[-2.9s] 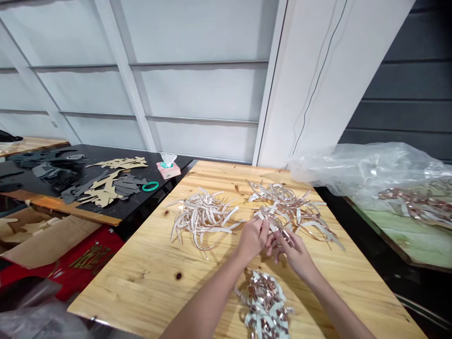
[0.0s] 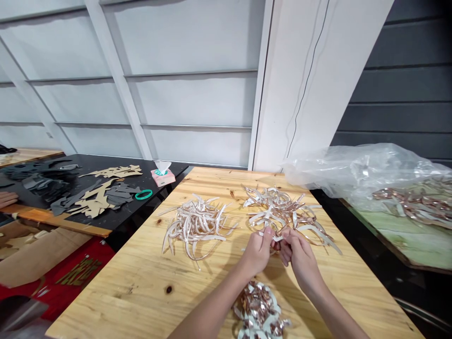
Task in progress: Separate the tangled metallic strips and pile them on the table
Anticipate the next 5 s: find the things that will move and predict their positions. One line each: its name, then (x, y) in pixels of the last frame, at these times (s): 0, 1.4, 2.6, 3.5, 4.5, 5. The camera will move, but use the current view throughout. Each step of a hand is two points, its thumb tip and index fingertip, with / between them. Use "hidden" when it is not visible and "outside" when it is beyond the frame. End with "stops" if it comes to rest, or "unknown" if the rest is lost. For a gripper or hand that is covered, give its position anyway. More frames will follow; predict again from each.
white and rose-gold metallic strip: (275, 238) (270, 235) (266, 231) (262, 228) (268, 229) (268, 230)
left hand: (271, 228)/(274, 246) (269, 226)/(273, 243) (273, 229)/(277, 247) (262, 221)/(269, 233) (275, 231)/(276, 249) (270, 229)/(272, 240)
right hand: (281, 231)/(286, 245) (277, 232)/(279, 245) (273, 237)/(273, 248) (300, 222)/(295, 231) (281, 232)/(280, 243) (296, 227)/(298, 233)

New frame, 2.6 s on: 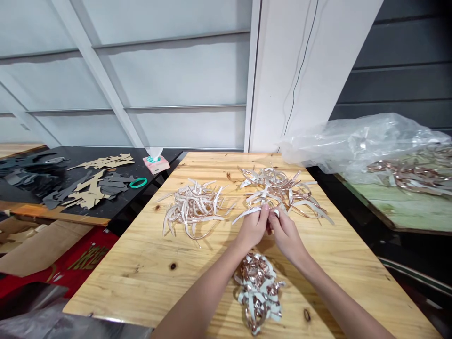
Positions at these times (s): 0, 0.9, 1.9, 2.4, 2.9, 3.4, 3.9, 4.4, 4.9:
white and rose-gold metallic strip: (261, 209) (257, 206) (263, 207) (263, 208) (261, 204) (251, 216) (198, 200) hidden hidden
left hand: (269, 207)/(272, 223) (257, 200)/(264, 211) (271, 208)/(271, 224) (265, 206)/(267, 217) (262, 203)/(266, 205) (267, 204)/(265, 213) (208, 183)/(225, 192) (245, 193)/(253, 206) (258, 212)/(261, 211)
right hand: (268, 214)/(269, 223) (295, 198)/(289, 206) (275, 208)/(275, 218) (291, 203)/(292, 209) (290, 205)/(294, 209) (279, 208)/(283, 217) (246, 272)/(246, 270) (246, 264)/(254, 252) (253, 239)/(255, 247)

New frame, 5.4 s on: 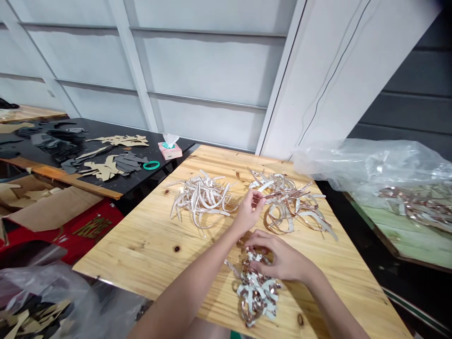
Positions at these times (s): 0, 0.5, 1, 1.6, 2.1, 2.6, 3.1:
white and rose-gold metallic strip: (264, 188) (258, 185) (259, 187) (273, 202) (275, 205) (273, 210) (259, 202)
left hand: (266, 200)/(263, 199) (252, 191)/(247, 192) (255, 193)/(253, 195) (261, 197)/(257, 199) (264, 202)/(263, 206) (267, 209)/(269, 197) (268, 199)/(272, 211)
right hand: (252, 267)/(245, 252) (267, 252)/(252, 254) (259, 251)/(269, 253) unknown

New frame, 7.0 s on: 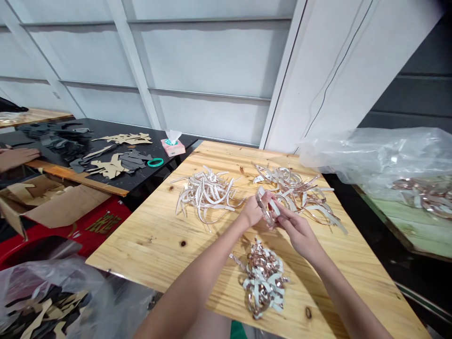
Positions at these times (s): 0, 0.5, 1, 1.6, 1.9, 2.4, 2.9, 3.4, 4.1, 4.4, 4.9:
white and rose-gold metallic strip: (266, 207) (273, 209) (274, 197) (288, 207) (289, 207) (283, 209) (280, 207) (286, 207) (273, 203) (272, 207) (271, 201)
right hand: (278, 215)/(269, 200) (278, 212)/(273, 206) (280, 213)/(276, 219) (288, 214)/(287, 223) (299, 211)/(304, 221) (303, 204)/(297, 216) (283, 212)/(284, 220) (301, 206)/(305, 213) (284, 205)/(289, 215) (281, 210)/(284, 219) (296, 203)/(299, 210)

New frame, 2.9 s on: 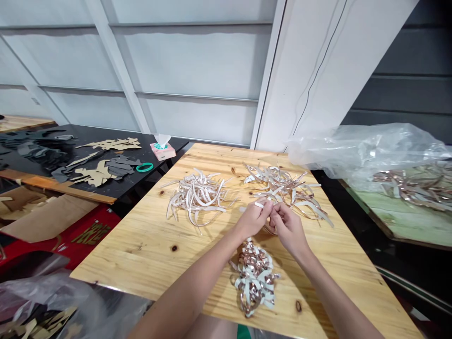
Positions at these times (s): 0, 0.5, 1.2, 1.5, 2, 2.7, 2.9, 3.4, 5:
white and rose-gold metallic strip: (268, 206) (274, 206) (262, 202) (261, 206) (260, 201) (254, 207) (256, 209) (256, 206) (259, 206)
left hand: (274, 203)/(270, 215) (267, 195)/(268, 213) (258, 191)/(267, 205) (272, 202)/(274, 214) (262, 192)/(268, 207) (262, 196)/(262, 211) (273, 203)/(272, 214) (270, 200)/(268, 216) (275, 203)/(273, 215)
right hand: (271, 210)/(273, 219) (287, 204)/(291, 210) (272, 204)/(278, 213) (269, 209)/(272, 217) (284, 201)/(286, 208) (269, 205)/(270, 215) (269, 208)/(270, 217) (278, 204)/(283, 218) (278, 205)/(283, 219)

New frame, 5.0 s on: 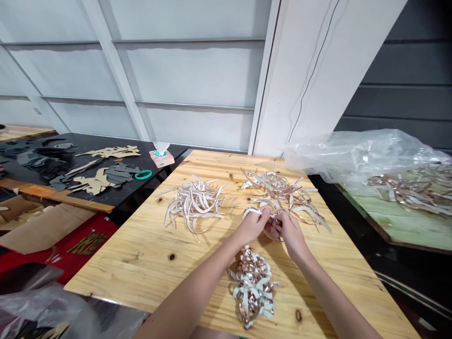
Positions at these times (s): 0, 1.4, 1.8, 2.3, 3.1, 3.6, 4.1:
white and rose-gold metallic strip: (257, 212) (261, 206) (254, 204) (250, 199) (250, 211) (245, 215) (248, 215)
left hand: (272, 209)/(271, 221) (268, 207)/(270, 206) (268, 206)/(265, 216) (253, 194)/(251, 205) (253, 199)/(253, 203) (253, 198)/(254, 202) (257, 201)/(258, 205)

